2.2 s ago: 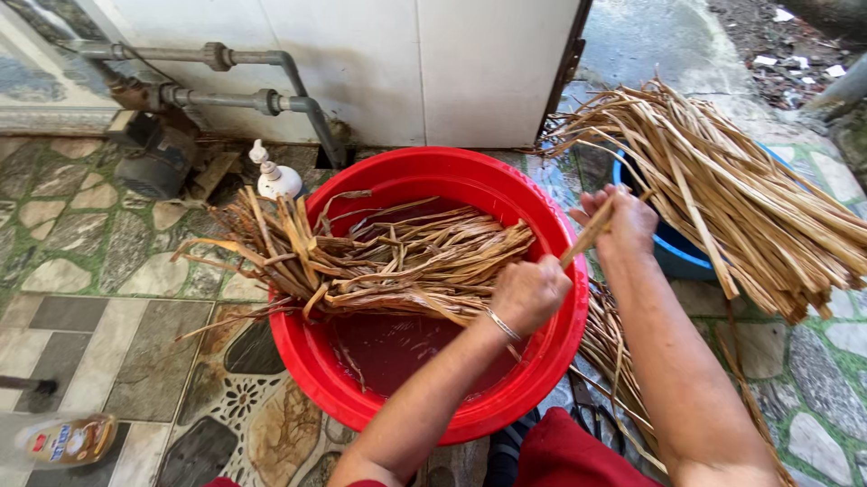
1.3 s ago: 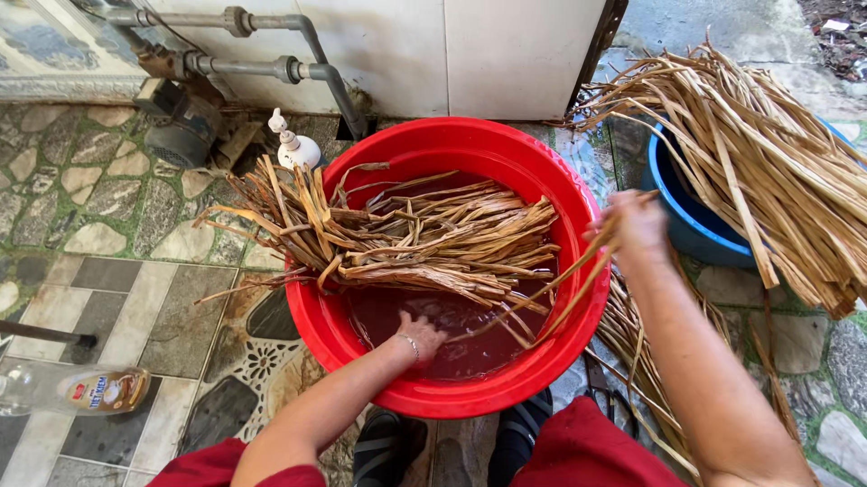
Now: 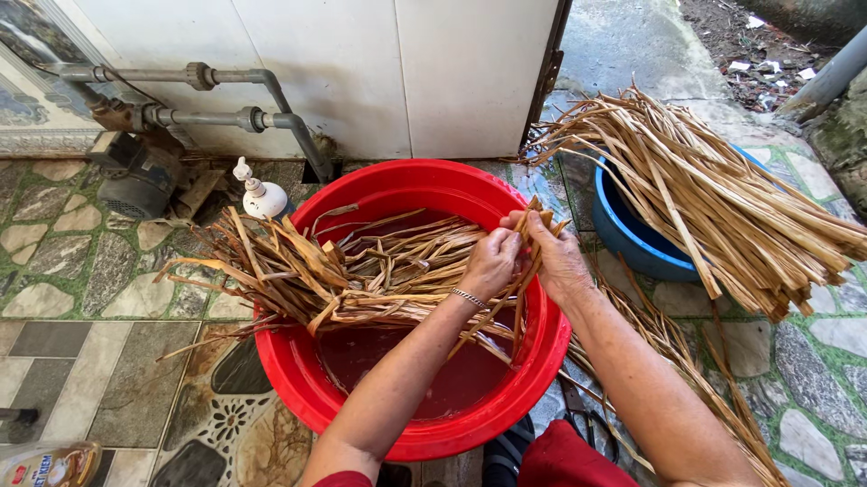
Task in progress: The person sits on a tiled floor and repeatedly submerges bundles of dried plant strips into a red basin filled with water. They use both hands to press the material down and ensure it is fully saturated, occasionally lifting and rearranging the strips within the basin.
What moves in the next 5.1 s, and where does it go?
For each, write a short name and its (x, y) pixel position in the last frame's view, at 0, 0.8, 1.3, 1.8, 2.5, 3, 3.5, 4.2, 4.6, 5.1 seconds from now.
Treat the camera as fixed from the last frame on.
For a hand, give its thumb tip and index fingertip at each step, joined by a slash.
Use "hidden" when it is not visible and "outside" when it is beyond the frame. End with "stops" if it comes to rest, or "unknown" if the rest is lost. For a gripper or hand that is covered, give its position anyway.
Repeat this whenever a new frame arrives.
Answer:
bundle of dried plant strips: (524, 271) (583, 274) (578, 294) (601, 305) (597, 286) (515, 291) (542, 264) (566, 288) (593, 287) (609, 285)
left hand: (518, 236)/(522, 245) (538, 313)/(528, 321) (469, 370)/(462, 366) (419, 387)/(410, 392) (445, 356)/(439, 356) (489, 258)/(495, 264) (531, 273)/(522, 281) (467, 361)/(459, 360) (419, 385)/(414, 385) (464, 357)/(463, 357)
right hand: (534, 216)/(520, 220) (657, 209)/(645, 209) (693, 231)/(682, 227) (746, 236)/(740, 235) (605, 185)/(598, 193) (502, 231)/(489, 231) (564, 207)/(553, 214) (658, 215)/(648, 217) (727, 211)/(704, 212) (717, 180)/(707, 209)

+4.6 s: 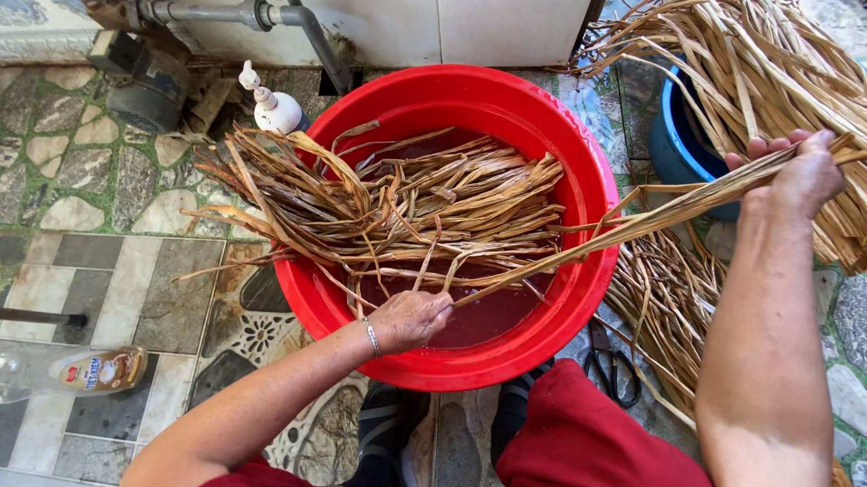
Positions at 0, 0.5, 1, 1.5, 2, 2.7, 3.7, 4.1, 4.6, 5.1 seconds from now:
bundle of dried plant strips: (648, 223) (669, 223) (665, 217) (543, 239) (595, 206) (657, 222) (705, 236) (569, 237) (564, 235) (556, 239)
left hand: (446, 316)/(440, 316) (492, 287)/(490, 287) (479, 246)/(478, 246) (548, 167)/(555, 165) (561, 235)/(557, 244) (482, 332)/(476, 329) (466, 251)/(461, 245) (513, 210)/(494, 200) (523, 179)/(522, 184) (549, 170)/(545, 174)
right hand: (837, 137)/(805, 137) (850, 92)/(825, 132) (718, 106)/(728, 100) (556, 146)/(545, 149) (652, 126)/(645, 131) (806, 164)/(796, 162) outside (582, 131)/(571, 138) (557, 160)/(566, 143) (558, 154)/(543, 153)

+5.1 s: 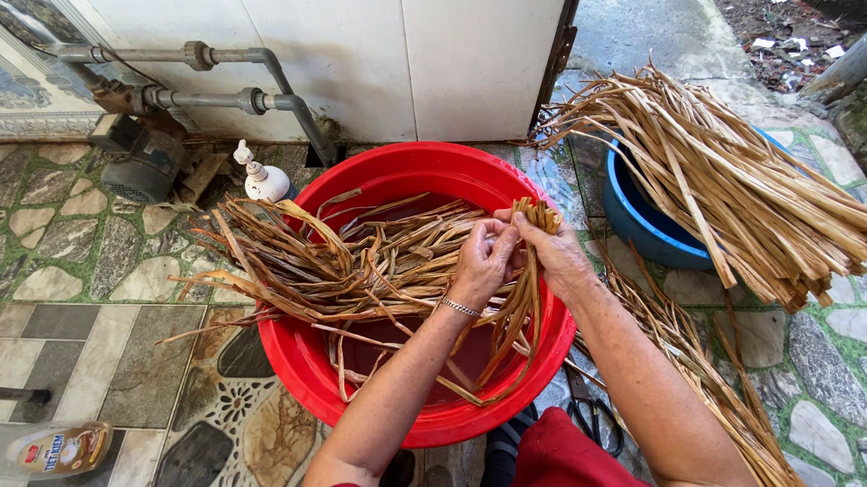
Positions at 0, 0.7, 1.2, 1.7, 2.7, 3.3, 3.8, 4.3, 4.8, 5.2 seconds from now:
bundle of dried plant strips: (523, 291) (562, 266) (599, 281) (622, 294) (538, 283) (530, 285) (557, 281) (571, 287) (623, 264) (657, 260)
left hand: (512, 230)/(509, 233) (537, 297)/(533, 305) (476, 360)/(470, 359) (405, 378)/(414, 377) (488, 256)/(497, 263) (525, 244)/(519, 244) (526, 316)/(519, 319) (472, 366)/(463, 365) (409, 353)/(412, 341) (404, 303)/(407, 299)
right hand: (517, 216)/(505, 214) (623, 184)/(614, 193) (726, 213)/(710, 217) (723, 177)/(705, 208) (540, 197)/(531, 196) (533, 209)/(531, 207) (603, 209)/(602, 210) (655, 217)/(657, 217) (758, 159)/(748, 174) (768, 150)/(756, 169)

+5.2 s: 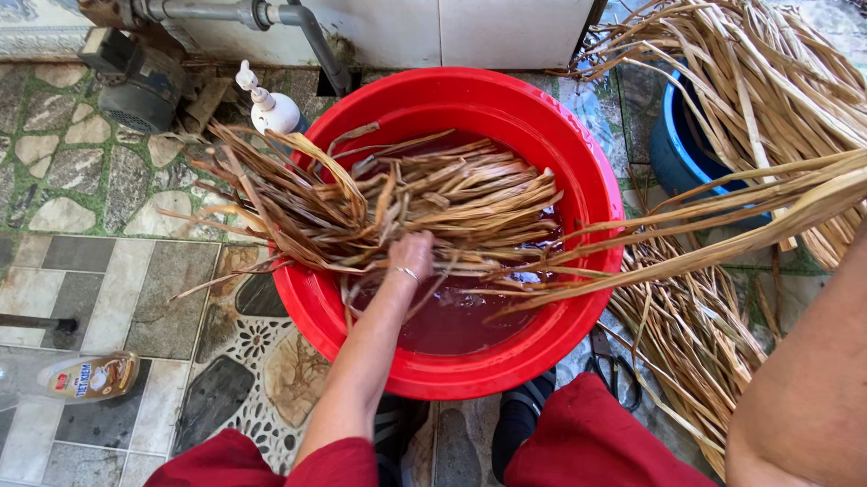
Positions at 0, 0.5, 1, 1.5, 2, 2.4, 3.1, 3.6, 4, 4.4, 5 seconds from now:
bundle of dried plant strips: (718, 223) (662, 236) (552, 244) (603, 226) (634, 238) (655, 243) (704, 256) (616, 260) (553, 262) (502, 264) (478, 342)
left hand: (424, 253)/(427, 250) (445, 257)/(450, 246) (529, 200)/(532, 205) (565, 246)/(554, 251) (515, 306)/(505, 305) (466, 338)/(457, 334) (430, 340)/(421, 335) (479, 304)/(471, 283) (467, 237)/(464, 242) (436, 216)/(440, 220) (431, 313)/(428, 309)
right hand: outside (705, 130)/(732, 127) (562, 162)/(550, 154) (655, 135)/(648, 143) (776, 151)/(769, 149) (835, 168)/(839, 166) unknown

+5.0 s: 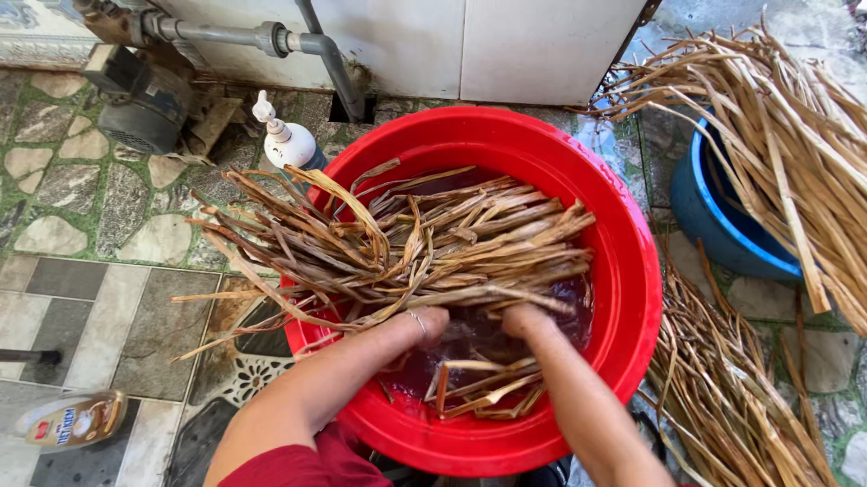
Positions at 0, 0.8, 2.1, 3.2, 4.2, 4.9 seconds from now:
bundle of dried plant strips: (488, 379) (506, 318) (498, 287) (651, 275) hidden hidden
left hand: (439, 346)/(436, 341) (500, 277)/(495, 281) (489, 234)/(493, 235) (514, 342)/(509, 350) (195, 177)/(83, 142) (468, 339)/(469, 331)
right hand: (502, 324)/(491, 317) (543, 231)/(550, 224) (550, 218)/(537, 206) (798, 199)/(796, 200) unknown

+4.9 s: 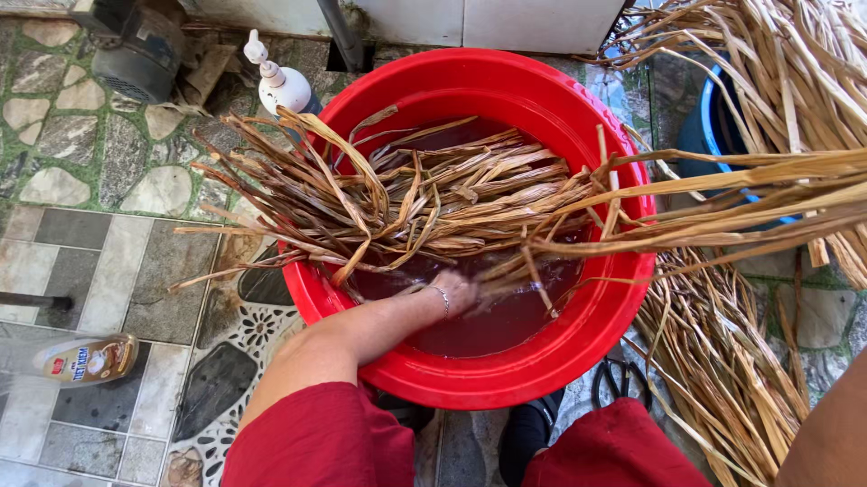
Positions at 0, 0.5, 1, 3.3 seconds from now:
bundle of dried plant strips: hidden (693, 214) (544, 218) (731, 216)
left hand: (466, 294)/(467, 286) (424, 209)/(411, 205) (480, 175)/(490, 186) (477, 307)/(467, 303)

